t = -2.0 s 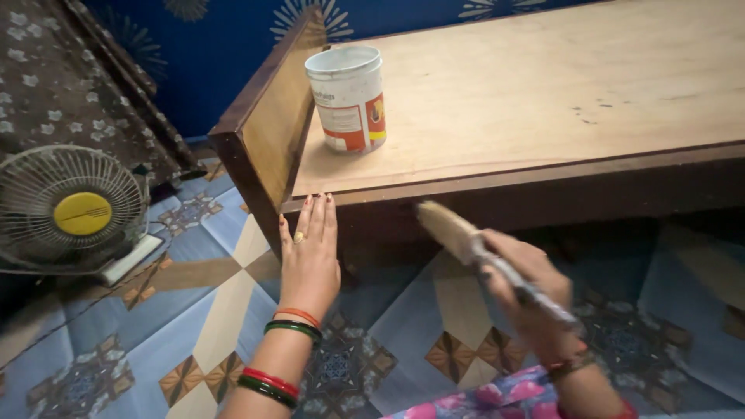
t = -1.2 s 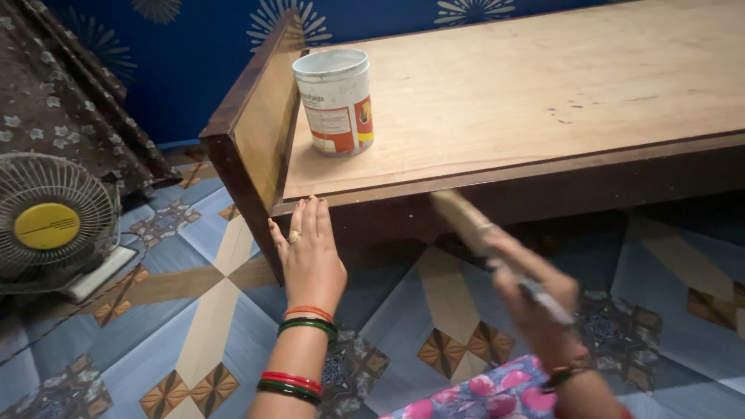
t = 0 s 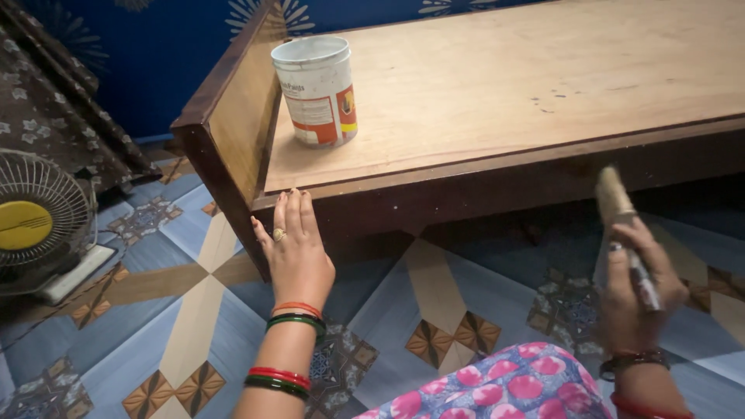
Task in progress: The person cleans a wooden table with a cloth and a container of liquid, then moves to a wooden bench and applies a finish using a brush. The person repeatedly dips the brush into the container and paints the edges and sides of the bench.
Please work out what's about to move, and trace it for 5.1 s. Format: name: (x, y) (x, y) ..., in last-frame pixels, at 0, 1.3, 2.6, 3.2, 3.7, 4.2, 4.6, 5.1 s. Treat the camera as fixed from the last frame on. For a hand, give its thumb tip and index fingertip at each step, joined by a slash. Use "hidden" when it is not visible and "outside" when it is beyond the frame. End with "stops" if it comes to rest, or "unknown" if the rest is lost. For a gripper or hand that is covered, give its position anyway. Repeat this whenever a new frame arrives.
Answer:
wide paintbrush with dark handle: (624, 233) (511, 295) (667, 309) (562, 295) (564, 234) (538, 165) (527, 156) (445, 155)
left hand: (312, 242)/(304, 192) (323, 240)/(319, 191) (322, 244)/(321, 190) (313, 252)/(312, 199) (314, 258)/(312, 208) (308, 260)/(303, 211) stops
right hand: (621, 250)/(615, 230) (506, 319)/(500, 297) (660, 329)/(654, 307) (565, 319)/(557, 294) (548, 232)/(542, 203) (549, 143)/(539, 152) (508, 156)/(528, 183) (443, 136)/(437, 148)

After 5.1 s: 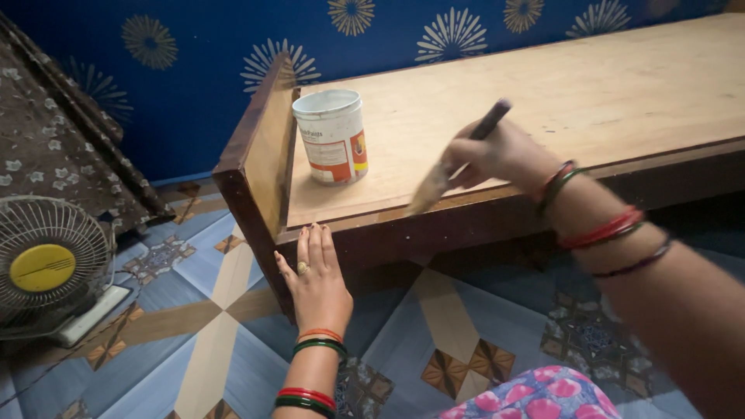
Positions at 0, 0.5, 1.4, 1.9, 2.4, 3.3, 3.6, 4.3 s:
wide paintbrush with dark handle: (454, 166) (432, 162) (417, 181) (422, 186) (423, 182) (361, 182) (348, 196) (380, 180)
left hand: (331, 274)/(324, 225) (333, 271)/(326, 222) (283, 225)/(272, 170) (284, 221)/(277, 168) (284, 221)/(275, 168) (293, 219)/(287, 161) stops
right hand: (452, 150)/(446, 161) (431, 148)/(423, 160) (410, 160)/(408, 177) (420, 166)/(418, 184) (414, 163)/(410, 181) (355, 172)/(352, 183) (348, 183)/(341, 193) (372, 160)/(379, 182)

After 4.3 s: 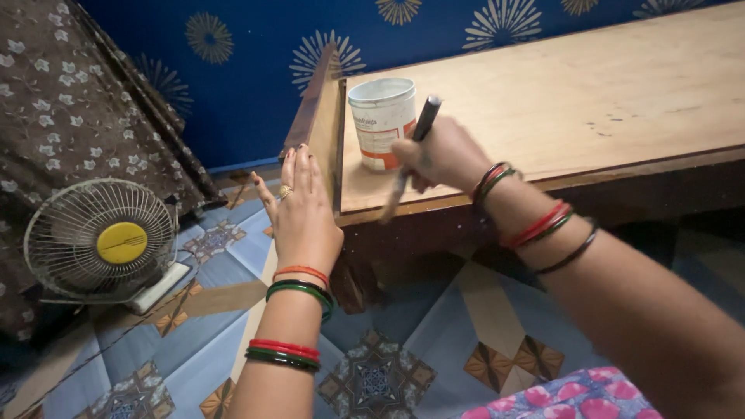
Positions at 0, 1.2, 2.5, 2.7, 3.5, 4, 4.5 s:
wide paintbrush with dark handle: (407, 165) (395, 281) (450, 281) (384, 296) (467, 310) (408, 324) (537, 281)
left hand: (319, 219)/(310, 159) (313, 216)/(308, 156) (308, 218)/(298, 157) (310, 221)/(301, 160) (353, 278)/(362, 225) (343, 271)/(334, 214) (336, 272)/(329, 217)
right hand: (399, 147)/(406, 168) (393, 290)/(381, 272) (447, 298)/(444, 279) (386, 322)/(379, 296) (464, 331)/(460, 305) (410, 348)/(404, 325) (542, 301)/(536, 282)

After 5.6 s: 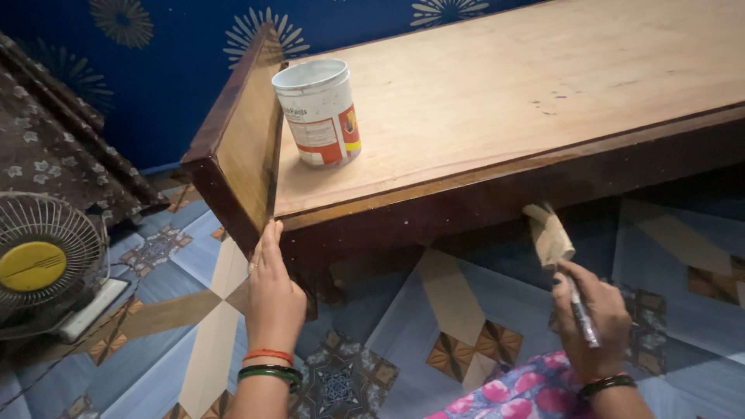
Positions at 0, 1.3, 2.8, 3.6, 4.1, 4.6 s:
wide paintbrush with dark handle: (561, 268) (524, 226) (576, 128) (650, 78) (699, 56) (690, 59)
left hand: (279, 275)/(270, 221) (398, 241)/(396, 180) (413, 242)/(410, 184) (412, 236)/(406, 183) (409, 235)/(404, 182) (407, 240)/(403, 187)
right hand: (562, 284)/(565, 266) (525, 248)/(526, 216) (569, 135)/(567, 118) (646, 72)/(641, 70) (693, 49)/(692, 51) (690, 50)/(688, 50)

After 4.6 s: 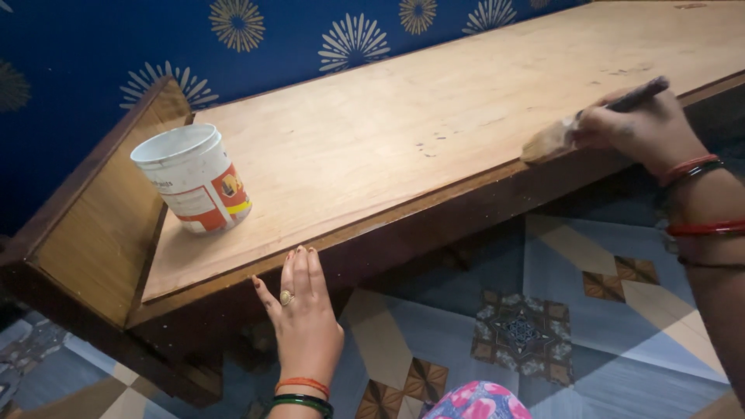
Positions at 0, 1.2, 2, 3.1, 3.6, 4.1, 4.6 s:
wide paintbrush with dark handle: (584, 122) (698, 187) (573, 267) (499, 295) (597, 232) (463, 316) (619, 235)
left hand: (315, 304)/(310, 247) (319, 305)/(317, 244) (309, 304)/(306, 249) (280, 318)/(274, 260) (268, 322)/(262, 264) stops
right hand: (583, 115)/(583, 114) (721, 187)/(703, 177) (607, 273)/(575, 264) (505, 321)/(499, 295) (595, 239)/(594, 218) (468, 342)/(459, 321) (619, 246)/(620, 226)

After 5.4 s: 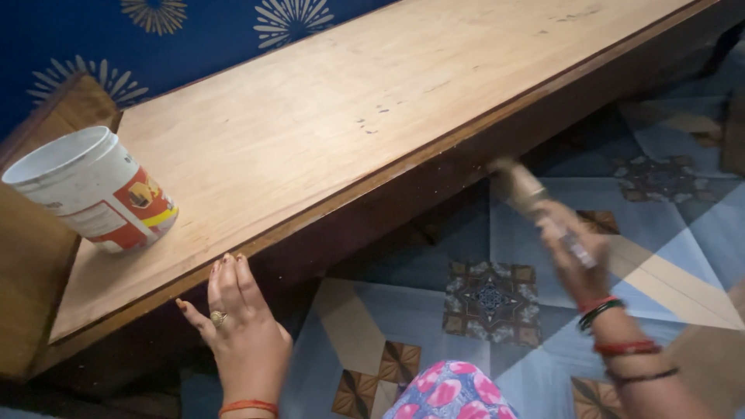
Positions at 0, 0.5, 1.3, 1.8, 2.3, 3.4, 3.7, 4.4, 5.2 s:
wide paintbrush with dark handle: (542, 214) (400, 300) (398, 267) (382, 244) (264, 312) (310, 279) (301, 303) (230, 397) outside
left hand: (258, 313)/(239, 260) (268, 311)/(249, 255) (274, 305)/(252, 245) (137, 378)/(102, 322) (140, 372)/(103, 319) (154, 363)/(118, 310) (153, 365)/(119, 311) (151, 372)/(119, 314) (158, 407)/(81, 391)
right hand: (546, 225)/(540, 207) (407, 320)/(395, 304) (397, 297)/(386, 269) (383, 267)/(368, 246) (282, 342)/(253, 320) (318, 279)/(308, 258) (306, 311)/(299, 283) outside/(214, 394) outside

